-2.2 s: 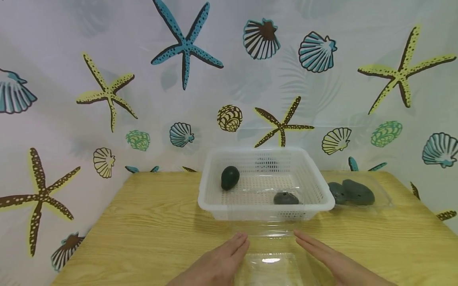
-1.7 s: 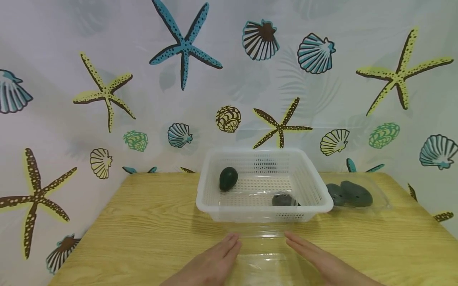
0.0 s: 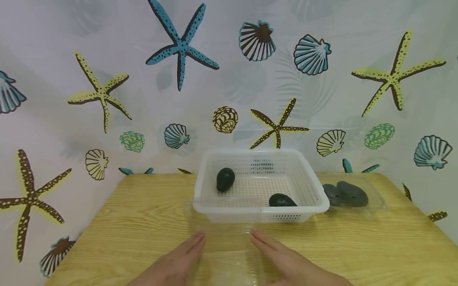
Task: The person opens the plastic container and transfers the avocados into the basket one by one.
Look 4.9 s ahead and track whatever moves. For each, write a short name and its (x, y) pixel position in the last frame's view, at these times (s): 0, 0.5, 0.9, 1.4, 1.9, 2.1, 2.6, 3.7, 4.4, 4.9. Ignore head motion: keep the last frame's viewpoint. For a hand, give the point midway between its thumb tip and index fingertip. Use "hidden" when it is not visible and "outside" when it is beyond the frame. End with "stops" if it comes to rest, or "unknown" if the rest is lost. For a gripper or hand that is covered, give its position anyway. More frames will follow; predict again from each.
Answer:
empty clear plastic clamshell container: (226, 243) (217, 243) (208, 243) (200, 242) (187, 242) (182, 242) (170, 242) (160, 237) stops
left hand: (209, 256) (201, 253) (195, 253) (188, 254) (177, 255) (172, 252) (161, 250) (153, 244) (166, 236) (187, 237)
right hand: (252, 253) (243, 253) (236, 253) (227, 253) (215, 252) (209, 251) (197, 252) (183, 248) (193, 240) (220, 242)

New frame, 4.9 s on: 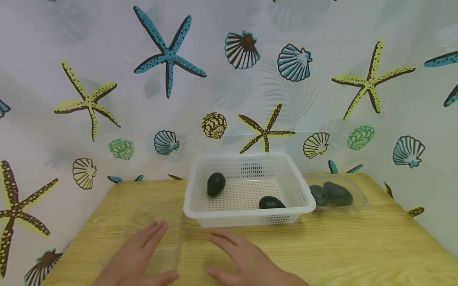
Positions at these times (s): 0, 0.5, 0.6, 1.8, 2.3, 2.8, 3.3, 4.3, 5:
left hand: (177, 242) (204, 239) (211, 240) (294, 264) (313, 261) (332, 248) (338, 227) (331, 215) (331, 215)
right hand: (210, 245) (247, 241) (254, 240) (332, 217) (340, 209) (341, 201) (338, 188) (332, 189) (337, 196)

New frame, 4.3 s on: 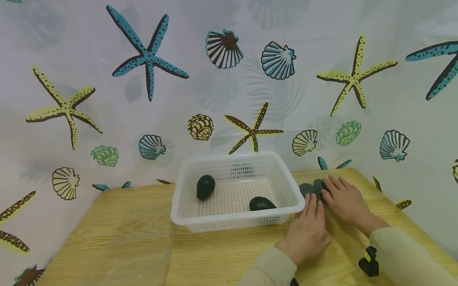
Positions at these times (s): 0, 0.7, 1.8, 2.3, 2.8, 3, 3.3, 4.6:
clear plastic clamshell avocado container: (325, 191) (329, 199) (334, 217) (333, 225) (330, 232) (328, 236) (324, 240) (295, 251)
dark green avocado: (323, 189) (328, 196) (337, 214) (336, 221) (334, 229) (332, 232) (330, 237) (305, 248)
left hand: (320, 213) (320, 213) (326, 228) (326, 237) (327, 247) (326, 251) (325, 257) (293, 270)
right hand: (321, 186) (326, 193) (333, 212) (333, 220) (332, 228) (329, 231) (326, 233) (302, 245)

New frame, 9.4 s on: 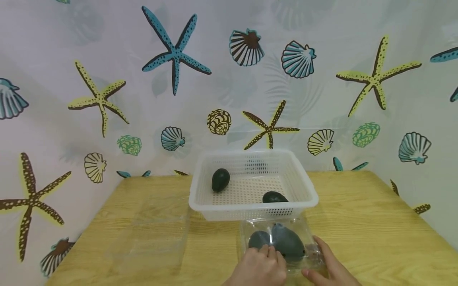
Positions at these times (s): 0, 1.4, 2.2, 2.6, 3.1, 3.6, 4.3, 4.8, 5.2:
clear plastic clamshell avocado container: (279, 245) (279, 246) (279, 243) (278, 241) (277, 243) (276, 243) (268, 241) (261, 241) (255, 241)
dark green avocado: (288, 242) (288, 242) (288, 242) (288, 242) (288, 242) (288, 242) (277, 254) (272, 255) (266, 255)
left hand: (279, 255) (276, 256) (272, 220) (265, 211) (271, 225) (260, 239) (250, 254) (245, 254) (240, 254)
right hand: (304, 246) (307, 243) (306, 242) (304, 245) (304, 246) (304, 247) (297, 247) (282, 242) (264, 247)

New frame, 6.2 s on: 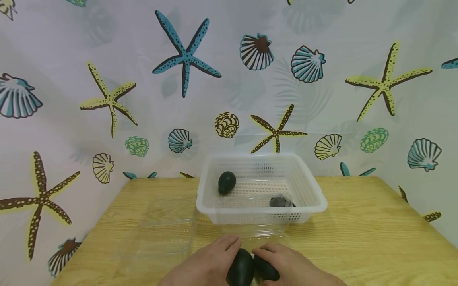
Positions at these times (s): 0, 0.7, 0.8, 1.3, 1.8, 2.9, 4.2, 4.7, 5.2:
dark green avocado: (267, 266) (269, 267) (270, 267) (272, 261) (276, 260) (312, 240) (305, 191) (298, 189) (295, 193)
right hand: (256, 261) (257, 261) (257, 259) (259, 250) (262, 248) (294, 228) (293, 183) (285, 183) (283, 188)

